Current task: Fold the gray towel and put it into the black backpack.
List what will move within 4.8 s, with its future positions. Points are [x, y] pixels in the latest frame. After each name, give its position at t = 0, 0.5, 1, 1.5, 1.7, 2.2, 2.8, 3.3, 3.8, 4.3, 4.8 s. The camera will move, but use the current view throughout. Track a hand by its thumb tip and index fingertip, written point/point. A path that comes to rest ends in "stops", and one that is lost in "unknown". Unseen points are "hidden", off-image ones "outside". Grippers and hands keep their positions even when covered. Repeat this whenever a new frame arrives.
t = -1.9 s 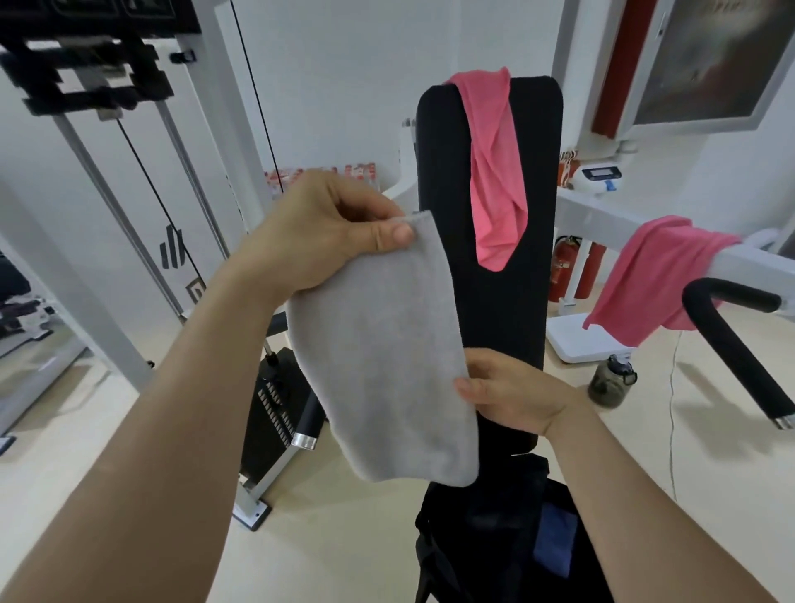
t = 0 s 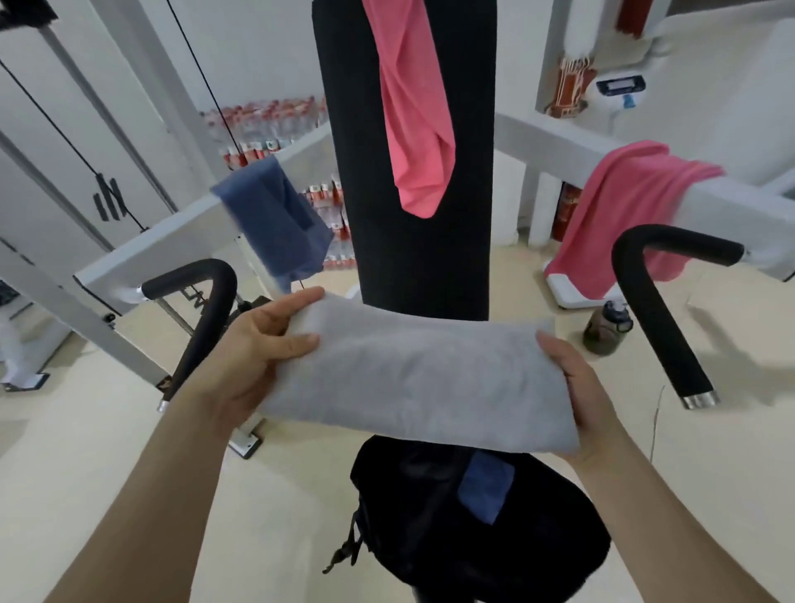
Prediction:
gray towel: [420, 377] [470, 368] [514, 371] [519, 404] [522, 408] [474, 420] [524, 513] [478, 470] [487, 481] [479, 463] [479, 470]
black backpack: [441, 516] [441, 516] [441, 516] [441, 516] [441, 516] [441, 516] [413, 502] [402, 491] [401, 488] [406, 484] [420, 487]
left hand: [330, 341]/[328, 298] [417, 326]/[417, 270] [508, 335]/[511, 277] [510, 353]/[492, 262] [512, 378]/[509, 364] [443, 359]/[441, 338] [461, 478]/[467, 446] [426, 440]/[446, 417] [441, 448]/[456, 421] [443, 455]/[458, 426] [463, 469]/[471, 447]
right hand: [529, 335]/[494, 339] [521, 323]/[542, 360] [511, 317]/[544, 360] [518, 347]/[504, 349] [527, 321]/[518, 327] [493, 421]/[477, 389] [524, 513]/[535, 482] [475, 471]/[484, 459] [429, 490]/[442, 457] [444, 481]/[467, 455] [485, 502]/[491, 477]

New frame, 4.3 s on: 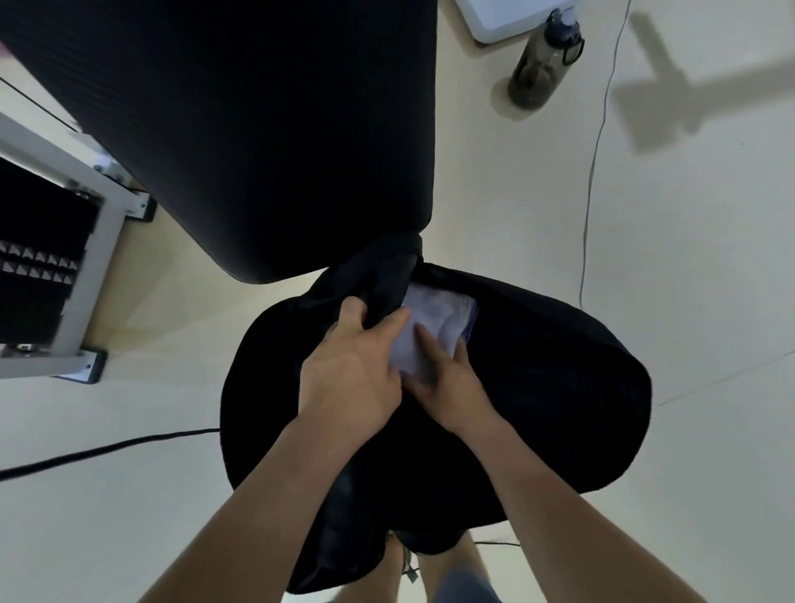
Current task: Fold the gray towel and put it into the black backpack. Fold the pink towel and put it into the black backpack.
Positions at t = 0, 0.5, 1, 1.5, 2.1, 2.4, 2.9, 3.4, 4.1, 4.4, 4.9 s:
black backpack: [335, 416] [362, 418] [339, 510] stops
left hand: [391, 359]/[404, 297] [432, 370]/[434, 325] unknown
right hand: [394, 378]/[419, 321] [471, 397]/[469, 350] unknown

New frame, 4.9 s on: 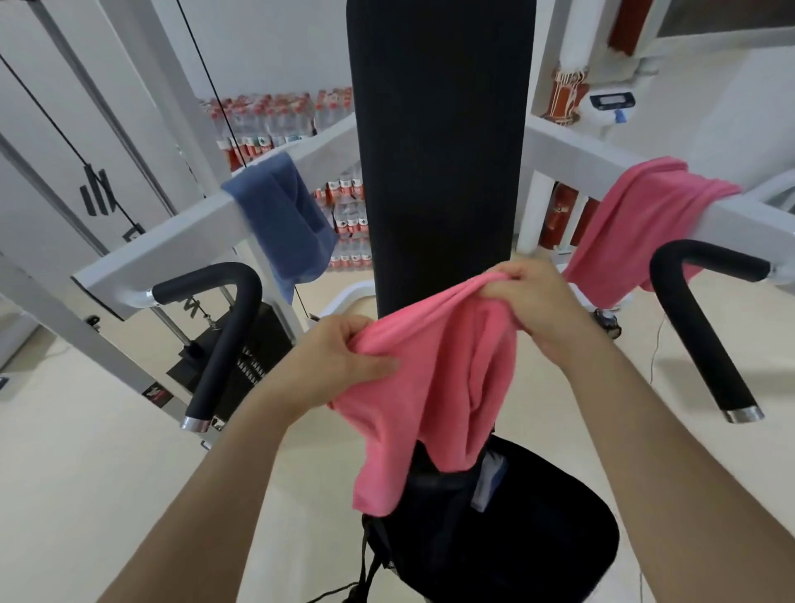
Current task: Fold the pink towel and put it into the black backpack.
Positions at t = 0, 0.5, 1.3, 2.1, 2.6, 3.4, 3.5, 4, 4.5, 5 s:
pink towel: [432, 379] [433, 366] [390, 356] [342, 374] [430, 357] [449, 382] [443, 376] [426, 342] [406, 367] [475, 339]
left hand: [399, 363]/[395, 350] [360, 265]/[355, 324] [367, 276]/[354, 279] [368, 264]/[346, 271] [360, 393]/[333, 394] [363, 371]/[382, 391] [350, 362]/[388, 388] [331, 376]/[339, 355] [331, 380]/[317, 379] [301, 377]/[301, 370]
right hand: [477, 291]/[466, 294] [465, 316]/[476, 273] [369, 264]/[359, 256] [362, 287]/[330, 262] [521, 219]/[483, 203] [524, 249]/[501, 222] [521, 247]/[495, 222] [494, 228]/[457, 234] [516, 244]/[484, 241] [498, 240]/[464, 234]

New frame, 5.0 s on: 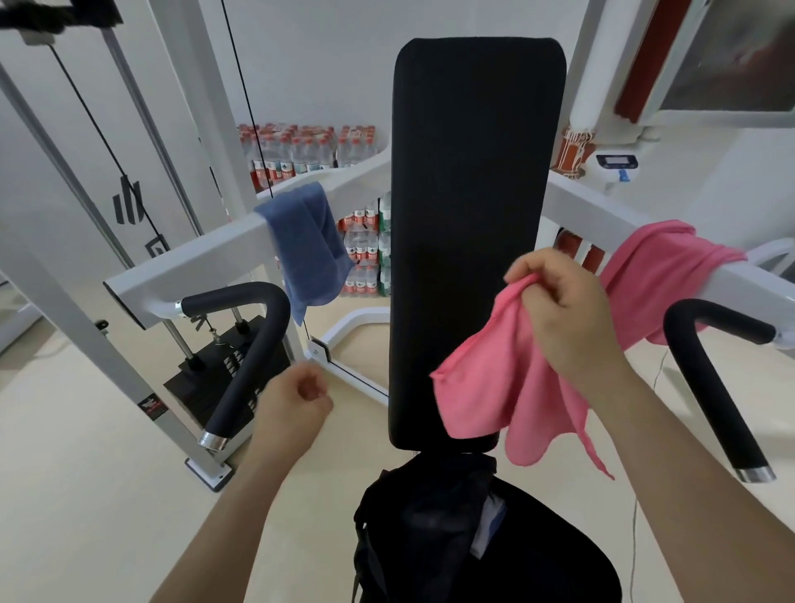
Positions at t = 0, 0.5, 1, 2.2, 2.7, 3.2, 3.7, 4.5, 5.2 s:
pink towel: [512, 379] [480, 421] [478, 392] [472, 394] [476, 427] [488, 414] [506, 412] [486, 402] [425, 429]
left hand: [324, 402]/[327, 394] [478, 339]/[487, 348] [393, 429]/[403, 419] [482, 348]/[496, 325] [488, 337]/[486, 328] [489, 360]/[477, 343] [496, 388]/[478, 353] [420, 335]/[408, 328] [503, 296]/[504, 293]
right hand: [534, 287]/[505, 279] [490, 304]/[473, 305] [544, 280]/[527, 284] [491, 325]/[471, 327] [474, 332]/[460, 328] [473, 341]/[458, 344] [520, 307]/[494, 313] [509, 290]/[499, 315] [461, 403]/[438, 364]

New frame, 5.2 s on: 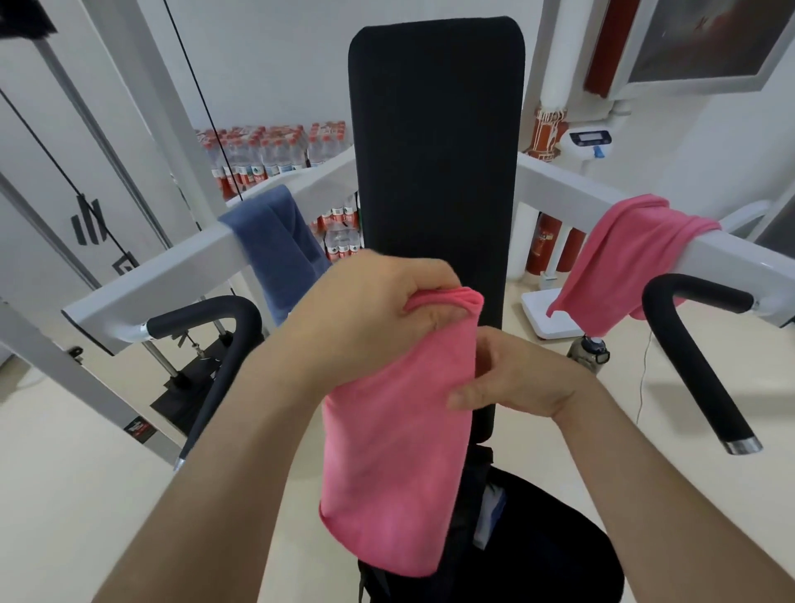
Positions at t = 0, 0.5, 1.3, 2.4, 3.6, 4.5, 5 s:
pink towel: [397, 441] [277, 371] [212, 391] [229, 406] [409, 402] [426, 435] [456, 446]
left hand: [467, 295]/[469, 291] [235, 227]/[229, 226] [90, 345]/[102, 344] [106, 406]/[113, 398] [408, 376]/[419, 351] [440, 379]/[428, 357] [442, 378]/[442, 376]
right hand: [434, 409]/[409, 370] [371, 422]/[371, 411] [326, 412]/[323, 376] [357, 401]/[353, 392] [436, 360]/[428, 356] [427, 390]/[419, 363] [480, 415]/[464, 397]

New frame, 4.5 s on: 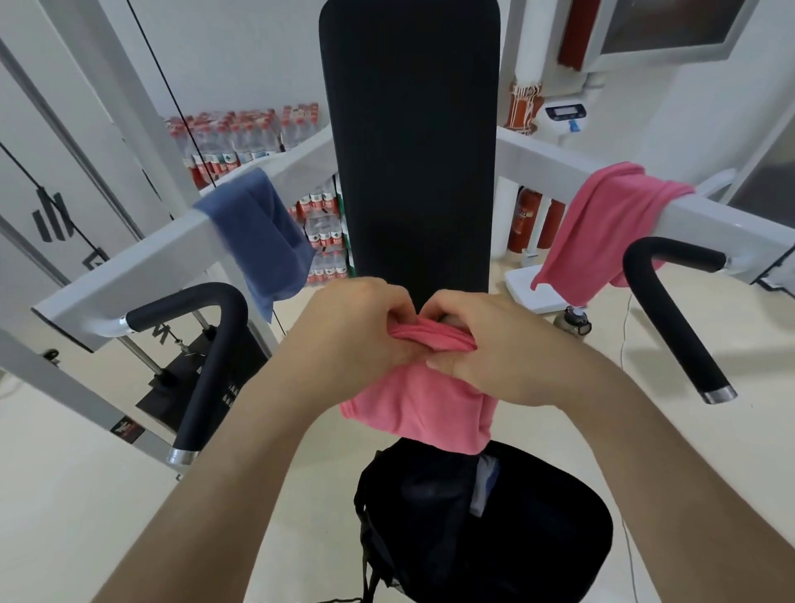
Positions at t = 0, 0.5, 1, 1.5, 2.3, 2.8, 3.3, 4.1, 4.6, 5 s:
pink towel: [422, 395] [452, 407] [522, 439] [516, 485] [474, 474] [474, 478] [474, 482] [484, 423] hidden hidden
pink towel: [601, 228] [601, 228] [601, 228] [601, 228] [601, 228] [601, 228] [601, 228] [601, 228] [616, 218] [621, 213]
black backpack: [429, 516] [429, 516] [429, 516] [429, 505] [424, 493] [421, 485] [426, 500] [446, 434] stops
left hand: [432, 346]/[419, 326] [434, 347]/[434, 346] [439, 409]/[443, 412] [461, 474]/[454, 431] [456, 459]/[469, 428] [454, 457]/[464, 423] [477, 488]/[477, 446] [443, 266]/[462, 253] [596, 200]/[605, 188] [601, 185]/[611, 182]
right hand: [420, 358]/[411, 332] [473, 379]/[457, 365] [551, 424]/[535, 418] [536, 487]/[526, 470] [464, 476]/[498, 464] unknown

